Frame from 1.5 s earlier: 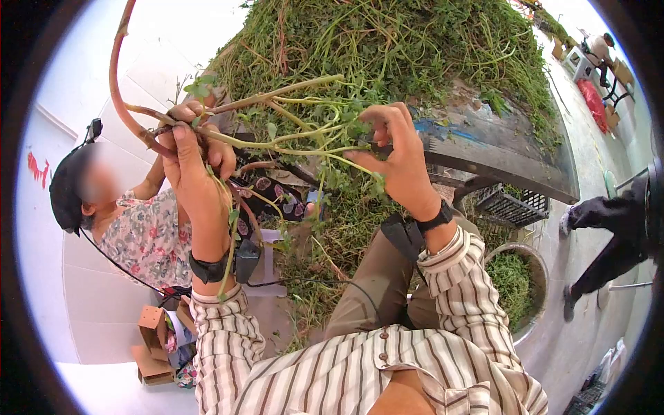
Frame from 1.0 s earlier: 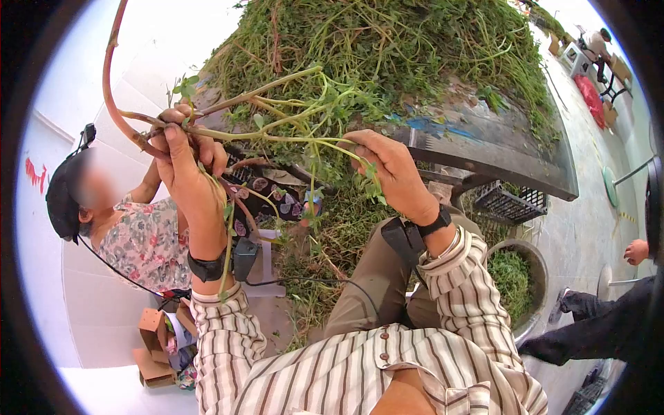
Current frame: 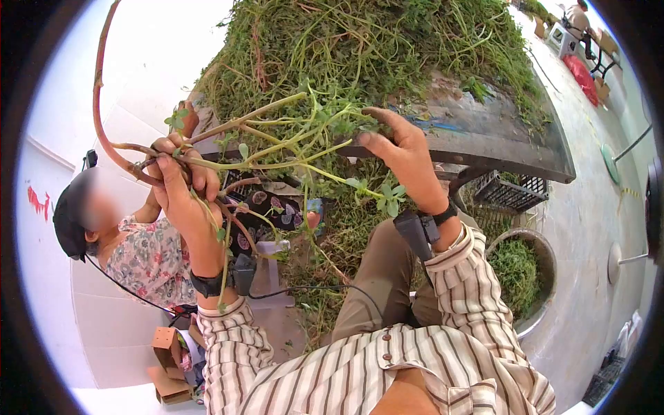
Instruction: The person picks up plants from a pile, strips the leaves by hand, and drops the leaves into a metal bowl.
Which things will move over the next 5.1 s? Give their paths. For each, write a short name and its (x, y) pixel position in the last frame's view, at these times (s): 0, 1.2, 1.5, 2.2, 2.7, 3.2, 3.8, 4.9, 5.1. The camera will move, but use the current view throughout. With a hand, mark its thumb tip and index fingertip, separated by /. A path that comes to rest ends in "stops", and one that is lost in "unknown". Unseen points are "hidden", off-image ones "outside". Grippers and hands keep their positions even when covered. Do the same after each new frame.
branching plant with reddish stem: (226, 166) (243, 150) (252, 154) (234, 145) (256, 150) (269, 155) (273, 158) (272, 152) (258, 142)
handful of green leafy sprigs: hidden hidden hidden hidden (388, 132) (402, 129) (417, 126) (411, 131) (422, 133)
left hand: (162, 156)/(170, 143) (181, 140)/(192, 130) (196, 138)/(205, 129) (176, 136)/(187, 126) (209, 131)/(218, 128) (220, 133)/(230, 128) (213, 138)/(223, 132) (231, 132)/(237, 126) (211, 132)/(218, 124)
right hand: (368, 133)/(368, 117) (387, 126)/(382, 98) (375, 125)/(379, 89) (414, 116)/(402, 113) (387, 134)/(376, 123) (364, 163)/(355, 148) (408, 127)/(401, 118) (408, 128)/(401, 123) (422, 118)/(410, 117)

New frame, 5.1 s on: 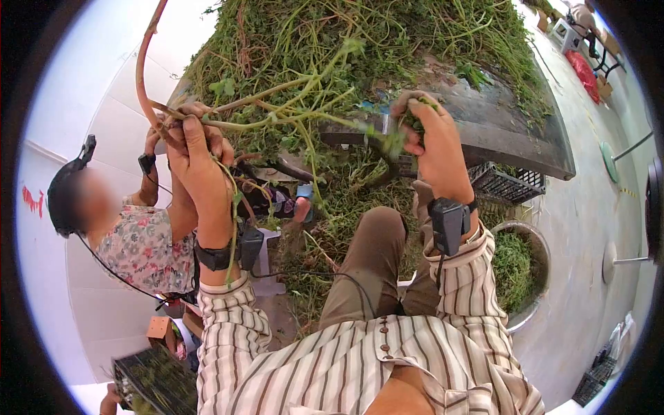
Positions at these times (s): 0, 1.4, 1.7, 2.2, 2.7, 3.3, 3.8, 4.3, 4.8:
branching plant with reddish stem: (237, 127) (207, 129) (216, 135) (235, 145) (238, 155) (238, 143) (249, 141) (211, 143) (218, 131)
handful of green leafy sprigs: (413, 116) (413, 127) (375, 139) (355, 138) (349, 150) (350, 152) (373, 132) (371, 142) (351, 151)
left hand: (188, 118)/(196, 109) (153, 131)/(163, 120) (161, 131)/(172, 120) (172, 132)/(187, 119) (172, 136)/(187, 126) (176, 127)/(188, 119) (191, 116)/(205, 103) (142, 135)/(159, 120) (146, 121)/(166, 103)
right hand: (413, 100)/(400, 99) (414, 110)/(408, 109) (372, 121)/(364, 114) (329, 150)/(326, 118) (330, 164)/(323, 153) (339, 152)/(338, 145) (363, 132)/(359, 134) (368, 120)/(359, 122) (330, 162)/(322, 152)

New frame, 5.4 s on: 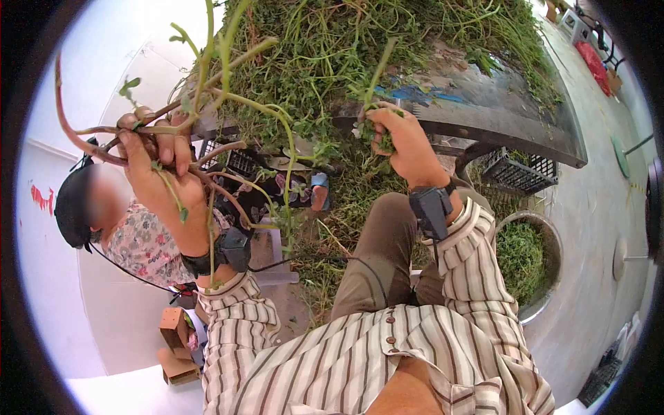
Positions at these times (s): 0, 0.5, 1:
branching plant with reddish stem: (182, 128) (263, 136) (303, 138)
handful of green leafy sprigs: (378, 127) (353, 121) (354, 133)
left hand: (124, 132)/(137, 118) (239, 102)/(251, 106) (300, 101)/(310, 112)
right hand: (371, 130)/(364, 115) (361, 125)/(351, 122) (340, 139)/(339, 141)

